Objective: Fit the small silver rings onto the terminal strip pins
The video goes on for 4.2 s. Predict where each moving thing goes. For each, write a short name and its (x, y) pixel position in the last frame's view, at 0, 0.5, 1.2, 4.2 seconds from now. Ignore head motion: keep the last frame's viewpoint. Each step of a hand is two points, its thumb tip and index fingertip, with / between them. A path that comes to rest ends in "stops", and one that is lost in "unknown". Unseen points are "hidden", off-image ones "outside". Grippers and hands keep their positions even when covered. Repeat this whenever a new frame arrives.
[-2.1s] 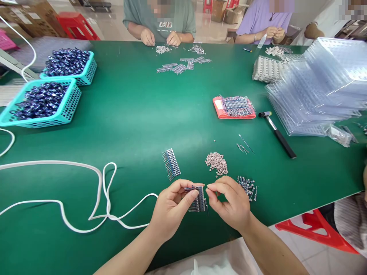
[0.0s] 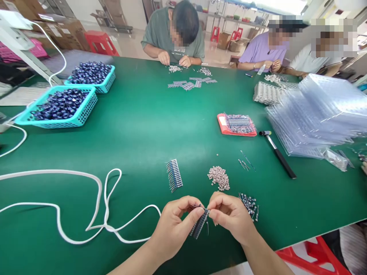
right hand: (209, 212)/(209, 214) (209, 214)/(209, 213) (208, 217)/(209, 215) (208, 221)/(208, 217)

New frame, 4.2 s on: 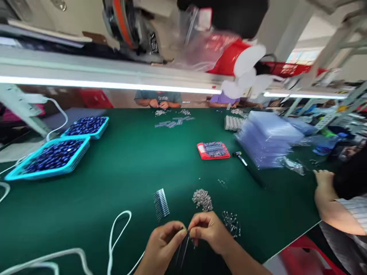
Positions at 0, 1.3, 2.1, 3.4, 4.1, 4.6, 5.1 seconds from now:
terminal strip with wire pins: hidden (181, 237) (174, 234) (173, 234) (182, 233) stops
small silver ring: (189, 231) (191, 221) (194, 217) hidden hidden hidden hidden
right hand: (187, 236)/(190, 235) (191, 221)/(192, 224) (196, 215)/(197, 221) (197, 217)/(195, 223) (192, 218)/(187, 216) stops

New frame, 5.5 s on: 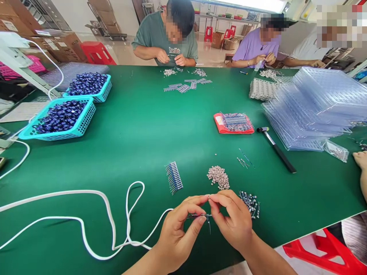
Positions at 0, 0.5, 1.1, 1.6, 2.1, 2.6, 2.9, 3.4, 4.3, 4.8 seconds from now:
left hand: (201, 217)/(205, 216) (200, 218)/(206, 216) (202, 212)/(202, 213) (200, 210)/(201, 212) (199, 211)/(201, 211) (199, 209)/(201, 210) (201, 213)/(204, 213) (200, 211)/(203, 211) (200, 215)/(205, 214) (198, 203)/(197, 205)
right hand: (214, 202)/(210, 199) (213, 202)/(209, 197) (213, 201)/(210, 200) (212, 200)/(209, 197) (212, 201)/(208, 200) (211, 201)/(208, 201) (211, 200)/(209, 199) (211, 200)/(209, 200) (211, 203)/(209, 202) (212, 205)/(210, 207)

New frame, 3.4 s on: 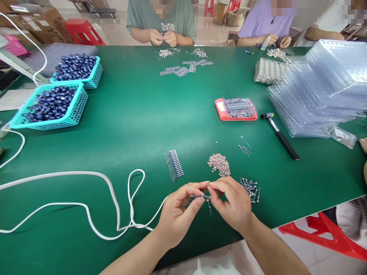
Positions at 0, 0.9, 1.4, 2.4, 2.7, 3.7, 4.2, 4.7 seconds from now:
terminal strip with wire pins: (199, 198) (198, 200) (198, 198) (198, 200) (197, 205) (197, 211) (197, 212) (197, 206)
small silver ring: (209, 184) (208, 185) (208, 189) (206, 191) (206, 194) (206, 199) (206, 199) (207, 192)
left hand: (201, 198)/(203, 198) (201, 201)/(205, 200) (198, 190)/(197, 192) (200, 192)/(198, 193) (202, 194)/(199, 195) (203, 198)/(203, 201) (204, 199)/(203, 202) (203, 194)/(202, 193)
right hand: (212, 187)/(210, 187) (212, 190)/(210, 189) (213, 192)/(211, 193) (211, 193)/(209, 196) (209, 196)/(209, 198) (208, 201)/(208, 201) (207, 201)/(207, 201) (212, 194)/(209, 195)

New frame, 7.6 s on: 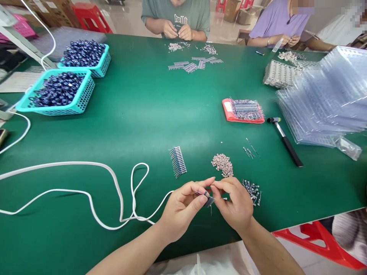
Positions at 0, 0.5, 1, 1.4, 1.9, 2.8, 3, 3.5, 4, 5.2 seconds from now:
left hand: (207, 196)/(208, 198) (206, 198)/(209, 199) (204, 194)/(204, 195) (203, 193)/(203, 195) (205, 194)/(204, 196) (205, 194)/(205, 196) (204, 193)/(204, 195) (204, 193)/(205, 194) (204, 192)/(204, 193) (203, 189)/(204, 188)

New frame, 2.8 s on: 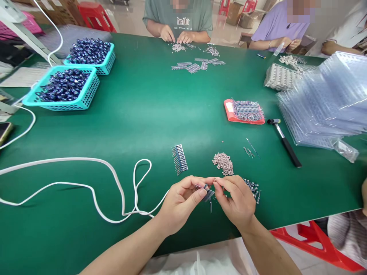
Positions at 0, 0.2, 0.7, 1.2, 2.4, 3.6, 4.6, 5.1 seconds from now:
left hand: (207, 189)/(206, 191) (206, 188)/(205, 190) (206, 188)/(206, 189) (205, 187)/(205, 188) stops
right hand: (217, 184)/(216, 181) (216, 184)/(215, 181) (217, 183)/(214, 181) (217, 184)/(215, 182) (217, 189)/(216, 188) stops

